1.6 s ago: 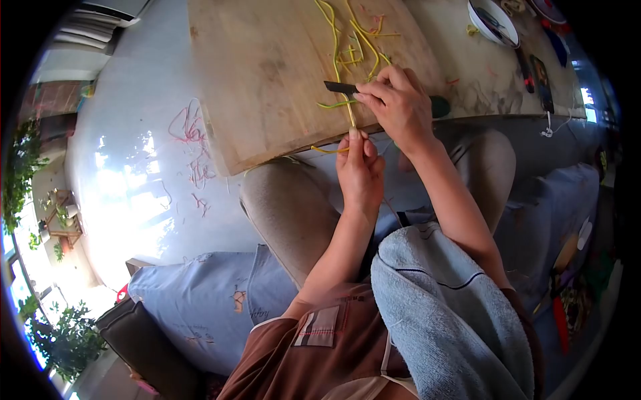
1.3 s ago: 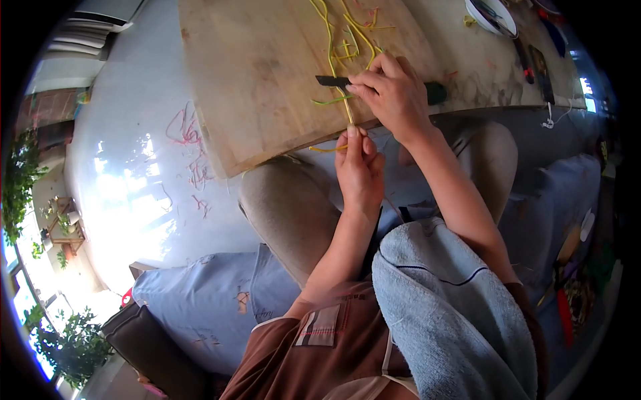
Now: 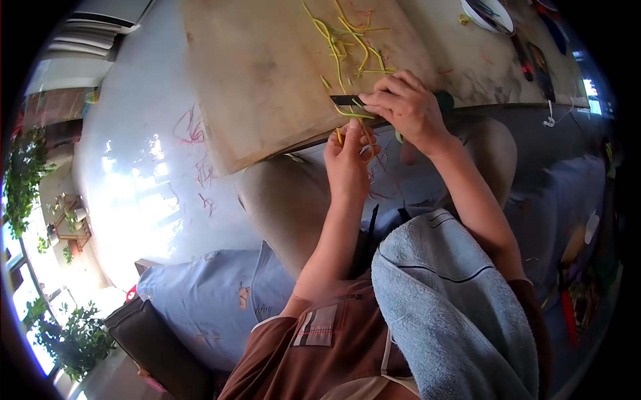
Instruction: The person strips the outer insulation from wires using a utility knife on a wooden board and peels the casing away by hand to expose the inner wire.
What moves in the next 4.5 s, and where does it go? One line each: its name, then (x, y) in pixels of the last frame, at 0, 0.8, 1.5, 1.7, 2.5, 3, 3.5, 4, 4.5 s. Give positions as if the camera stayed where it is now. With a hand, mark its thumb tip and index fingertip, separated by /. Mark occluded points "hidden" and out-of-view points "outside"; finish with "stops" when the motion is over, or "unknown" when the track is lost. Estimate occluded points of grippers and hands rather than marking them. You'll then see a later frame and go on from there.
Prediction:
green utility knife with black blade: (387, 101) (381, 99) (374, 84) (382, 100) (377, 95) (371, 79) (383, 79) (383, 95) (378, 94)
right hand: (374, 109)/(370, 100) (371, 104)/(364, 97) (352, 85)/(353, 81) (364, 100)/(367, 97) (355, 91)/(359, 86) (349, 75)/(352, 71) (366, 78)/(366, 73) (367, 96)/(368, 94) (357, 92)/(360, 91)

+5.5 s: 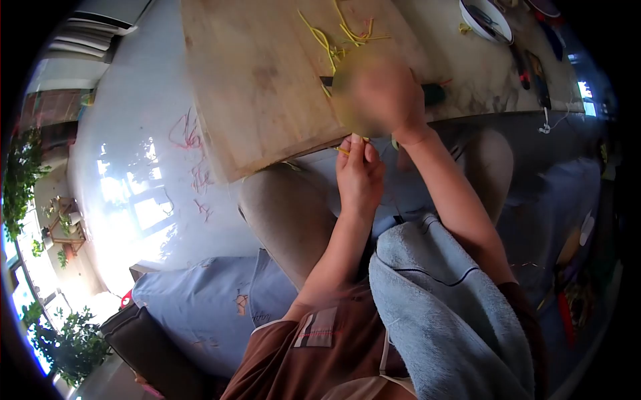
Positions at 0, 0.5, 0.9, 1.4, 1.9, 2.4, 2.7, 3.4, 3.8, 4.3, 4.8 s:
green utility knife with black blade: (381, 88) (373, 86) (415, 112) (425, 140) (431, 152) (430, 153) (438, 156) (390, 130) (386, 113) (386, 113) (382, 64)
long yellow-green wire: (353, 130) (341, 124) (343, 136) (331, 131) (330, 120) (333, 127) (339, 127) (351, 134) (353, 132) (349, 125) (354, 125)
left hand: (354, 135)/(362, 143) (352, 135)/(357, 142) (350, 141)/(355, 137) (335, 133)/(337, 121) (330, 124)/(343, 118) (338, 133)/(347, 126) (343, 132)/(355, 128) (355, 136)/(371, 140) stops
right hand: (372, 92)/(367, 92) (347, 88)/(348, 85) (395, 104)/(388, 85) (425, 117)/(404, 99) (432, 156)/(412, 126) (427, 158)/(414, 132) (437, 153)/(421, 126) (386, 136)/(377, 122) (377, 120)/(368, 109) (381, 119)/(371, 111) (372, 70)/(366, 58)

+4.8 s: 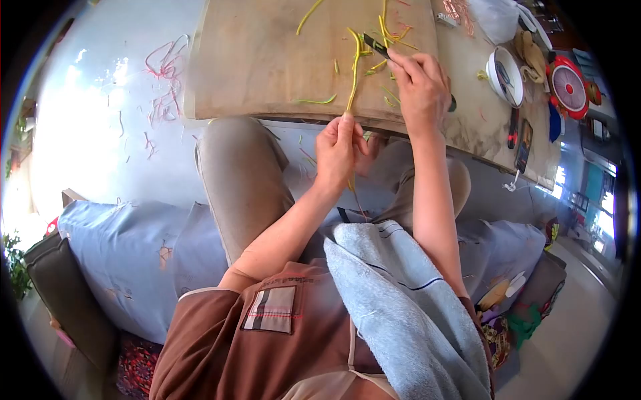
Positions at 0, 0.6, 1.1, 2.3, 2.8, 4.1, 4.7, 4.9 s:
green utility knife with black blade: (404, 68) (389, 113) (388, 119) (389, 90) (396, 87) (395, 93) (392, 86) (391, 81)
right hand: (391, 68)/(392, 56) (378, 114)/(377, 101) (376, 121)/(375, 109) (372, 83)/(372, 75) (378, 80)/(381, 74) (382, 89)/(383, 86) (376, 81)/(378, 78) (373, 80)/(375, 75)

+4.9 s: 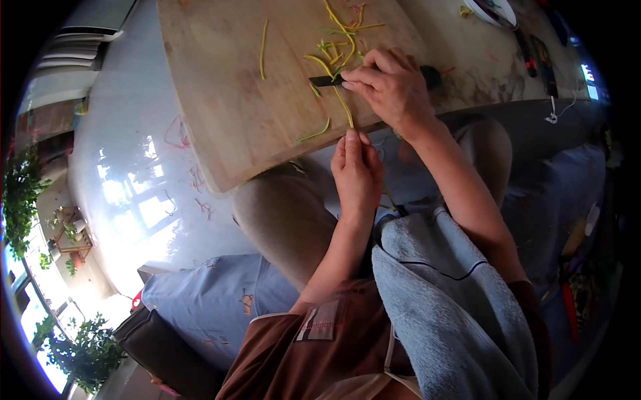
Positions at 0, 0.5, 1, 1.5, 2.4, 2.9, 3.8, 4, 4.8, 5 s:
green utility knife with black blade: (371, 78) (378, 79) (365, 60) (377, 58) (390, 82) (383, 89) (383, 77) (377, 74) (363, 56) (359, 54)
right hand: (353, 86)/(352, 80) (358, 84)/(359, 81) (345, 71)/(342, 62) (356, 68)/(354, 58) (376, 92)/(371, 84) (368, 95)/(367, 89) (371, 89)/(370, 84) (365, 87)/(362, 80) (356, 70)/(351, 65) (353, 71)/(346, 62)

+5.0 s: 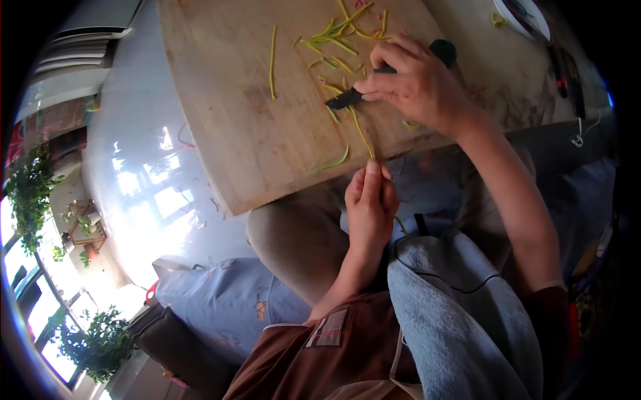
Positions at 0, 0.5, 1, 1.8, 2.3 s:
green utility knife with black blade: (385, 75) (377, 76) (363, 69) (346, 66) (379, 19)
long yellow-green wire: (372, 155) (372, 156) (366, 154) (354, 155) (356, 166)
left hand: (372, 164)/(387, 174) (370, 164)/(387, 175) (367, 162)/(382, 170) (355, 161)/(369, 171) (354, 170)/(374, 180)
right hand: (376, 95)/(369, 85) (354, 98)/(353, 91) (344, 93)/(344, 86) (336, 83)/(328, 71) (348, 27)/(344, 16)

